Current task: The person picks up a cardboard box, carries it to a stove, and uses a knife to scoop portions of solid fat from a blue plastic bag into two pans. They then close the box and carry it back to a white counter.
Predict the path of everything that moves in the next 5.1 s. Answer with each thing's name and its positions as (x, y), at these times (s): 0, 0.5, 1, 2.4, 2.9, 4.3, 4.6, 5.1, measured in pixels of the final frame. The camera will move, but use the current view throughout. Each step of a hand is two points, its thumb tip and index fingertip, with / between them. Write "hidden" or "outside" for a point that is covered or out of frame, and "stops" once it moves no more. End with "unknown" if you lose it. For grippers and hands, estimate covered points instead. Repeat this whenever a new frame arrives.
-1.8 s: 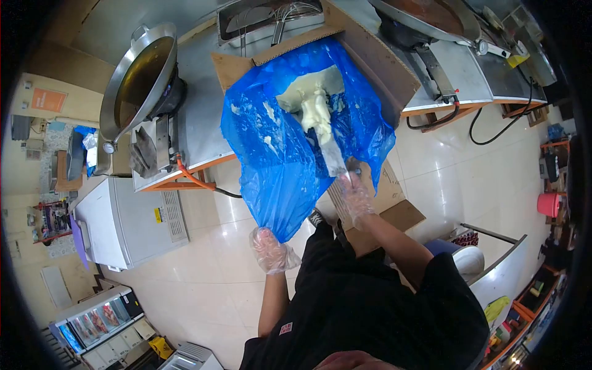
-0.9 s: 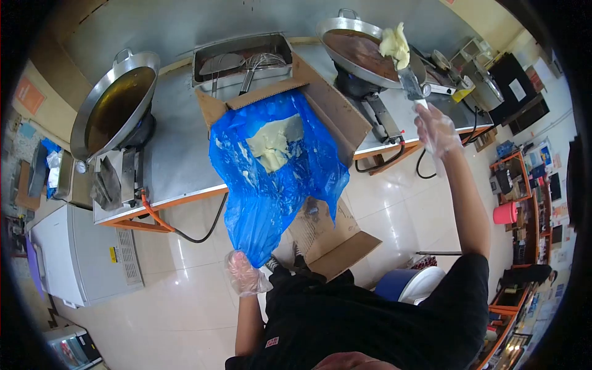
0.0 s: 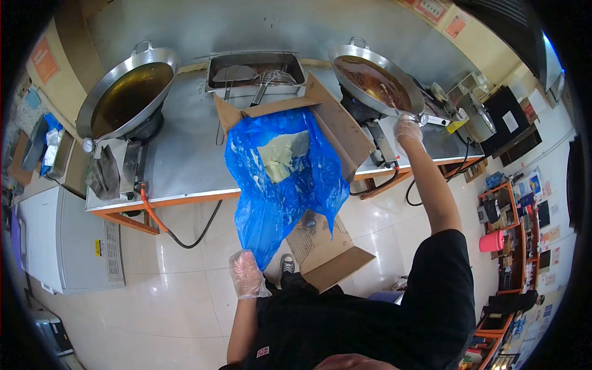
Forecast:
white-handled knife: (391, 108) (393, 152) (306, 194) (299, 202) (304, 204) (295, 200) (286, 209) (309, 216)
blue plastic bag: (279, 185) (278, 191) (277, 192) (273, 196) (274, 196) (266, 193) (267, 192) (273, 191)
rounded lump of pale fat: hidden hidden (277, 171) (277, 171) (277, 171) (275, 171) (276, 172) (299, 170)
left hand: (248, 252)/(250, 258) (253, 251)/(252, 253) (247, 248)/(250, 256) (250, 255)/(249, 257) (246, 254)/(245, 256) (235, 258)/(234, 257) (233, 256)/(232, 259) (239, 257)/(237, 257)
right hand: (402, 121)/(404, 120) (406, 187)/(403, 185) (314, 213)/(317, 211) (309, 221)/(311, 213) (316, 223)/(318, 213) (304, 211)/(302, 211) (295, 219)/(291, 217) (322, 236)/(318, 227)

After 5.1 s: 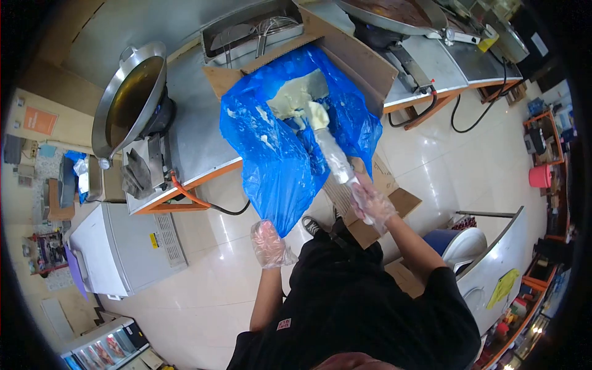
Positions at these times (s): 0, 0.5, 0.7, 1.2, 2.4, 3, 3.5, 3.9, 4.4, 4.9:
white-handled knife: (339, 164) (443, 58) (430, 33) (412, 29) (435, 31) (402, 17) (417, 60) (408, 29) (405, 18) (411, 48)
blue plastic bag: (291, 145) (293, 143) (293, 142) (293, 140) (296, 143) (293, 139) (295, 140) (295, 136) (295, 131) (299, 133)
rounded lump of pale fat: (317, 115) (421, 9) (413, 5) (394, 17) hidden hidden hidden hidden hidden hidden
left hand: (268, 224)/(267, 224) (271, 220)/(272, 223) (271, 219)/(275, 223) (274, 218)/(277, 222) (261, 218)/(266, 221) (267, 224)/(271, 229) (267, 220)/(271, 224) (268, 222)/(268, 224) (273, 223)/(273, 232) (279, 218)/(279, 226)
right hand: (354, 186)/(352, 174) (455, 78)/(451, 72) (436, 47)/(433, 42) (425, 41)/(425, 42) (442, 54)/(436, 53) (405, 28)/(403, 41) (424, 80)/(420, 93) (417, 50)/(410, 63) (411, 30)/(403, 35) (420, 68)/(411, 75)

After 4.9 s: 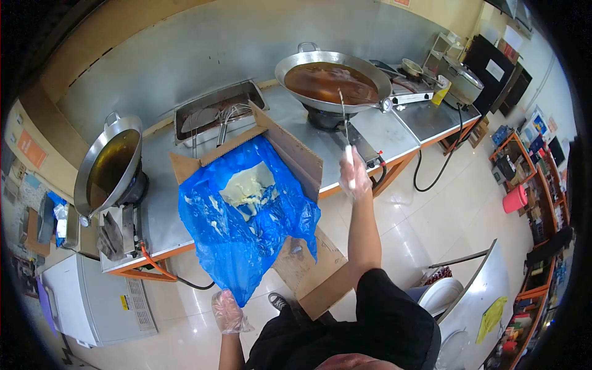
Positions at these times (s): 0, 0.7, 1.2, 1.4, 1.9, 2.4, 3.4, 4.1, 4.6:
white-handled knife: (346, 129) (342, 96) (357, 129) (371, 143) (374, 193) (364, 206) (374, 137) (386, 143) (359, 136)
left hand: (227, 291)/(229, 299) (223, 292)/(228, 297) (223, 288)/(231, 293) (222, 287)/(230, 291) (213, 294)/(216, 292) (220, 304)/(204, 294) (218, 295)/(226, 293) stops
right hand: (356, 147)/(347, 156) (347, 116)/(352, 113) (370, 153)/(373, 149) (388, 170)/(392, 163) (386, 210)/(384, 219) (376, 220)/(375, 229) (387, 155)/(378, 159) (400, 167)/(400, 152) (375, 156)/(365, 158)

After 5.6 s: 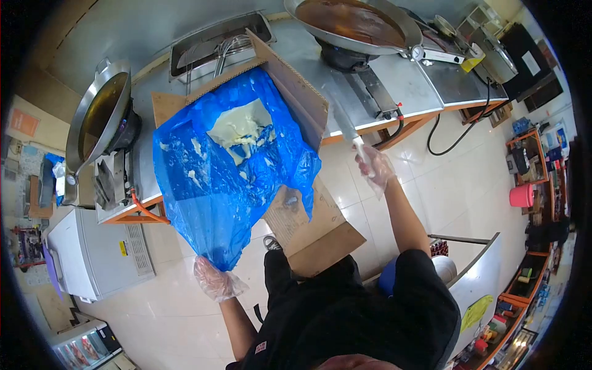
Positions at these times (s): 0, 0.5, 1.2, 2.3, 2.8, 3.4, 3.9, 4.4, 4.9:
white-handled knife: (346, 125) (368, 72) (290, 168) (262, 168) (260, 179) (252, 186) (269, 186) (375, 38) (370, 49)
blue plastic bag: (228, 168) (229, 171) (224, 181) stops
small sliver of pale fat: hidden hidden hidden hidden hidden (232, 153) (242, 146) outside (346, 35)
left hand: (198, 260)/(207, 259) (205, 256)/(208, 257) (211, 253)/(218, 252) (205, 256)/(215, 254) (205, 256)/(210, 250) (202, 257)/(210, 256) (204, 258)/(211, 258) (205, 253)/(213, 252) (204, 253)/(214, 251)
right hand: (365, 146)/(355, 149) (386, 102)/(376, 105) (306, 196)/(311, 201) (286, 188)/(284, 174) (277, 197)/(274, 186) (266, 207)/(263, 198) (295, 216)/(290, 205) (403, 95)/(398, 84) (395, 78)/(393, 66)

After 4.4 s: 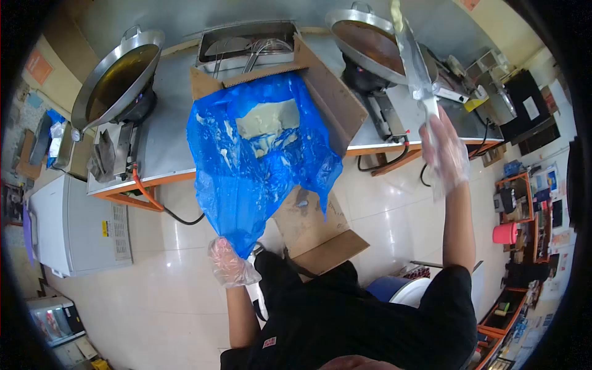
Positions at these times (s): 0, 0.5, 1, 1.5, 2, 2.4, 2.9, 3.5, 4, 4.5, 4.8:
white-handled knife: (417, 69) (399, 77) (419, 96) (408, 92) (321, 146) (268, 110) (269, 108) (298, 117) (295, 134) (271, 142) (285, 152)
blue plastic bag: (254, 164) (256, 164) (257, 165) (257, 166) (254, 165) (243, 165) (228, 166) (236, 161) (242, 163) (244, 165) (252, 164)
small sliver of pale fat: (397, 16) (382, 61) hidden hidden hidden hidden hidden hidden hidden hidden hidden
left hand: (219, 237)/(224, 239) (220, 236)/(227, 238) (219, 237)/(225, 235) (222, 237)/(225, 241) (231, 237)/(232, 237) (226, 233)/(229, 242) (213, 235)/(222, 247) (219, 231)/(222, 240) (210, 227)/(216, 240) (213, 230)/(217, 238) (219, 232)/(218, 230)
right hand: (432, 117)/(426, 109) (415, 105)/(415, 95) (434, 125)/(435, 109) (424, 113)/(414, 112) (371, 155)/(355, 129) (301, 85)/(292, 84) (298, 78)/(286, 80) (338, 107)/(331, 99) (317, 133)/(326, 134) (295, 142)/(304, 143) (305, 160)/(310, 155)

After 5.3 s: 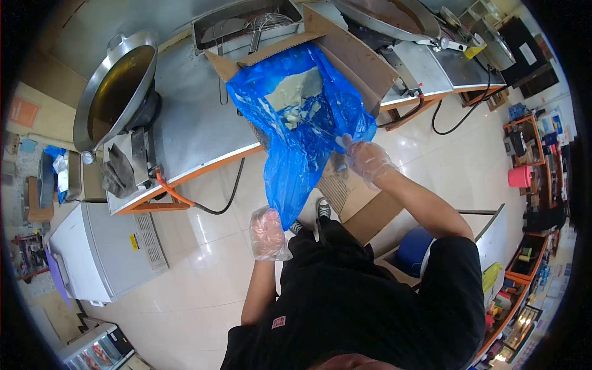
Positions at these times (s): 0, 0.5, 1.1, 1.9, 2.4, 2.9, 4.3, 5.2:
white-handled knife: (328, 136) (319, 151) (345, 140) (405, 33) (426, 37) (403, 39) (430, 41) (433, 124)
blue plastic bag: (296, 137) (298, 137) (294, 136) (302, 138) (298, 136) (300, 133) (305, 129) (324, 119)
small lump of pale fat: hidden hidden (312, 85) (385, 23) hidden hidden hidden hidden
left hand: (274, 212)/(270, 210) (275, 211)/(273, 212) (255, 214)/(259, 215) (275, 212)/(280, 212) (273, 211)/(279, 216) (276, 214)/(278, 217) (274, 211)/(262, 202) (317, 190)/(305, 178)
right hand: (351, 153)/(352, 141) (344, 161)/(338, 161) (378, 170)/(367, 166) (427, 52)/(426, 47) (447, 56)/(447, 54) (415, 59)/(407, 66) (432, 77)/(436, 68) (428, 161)/(430, 155)

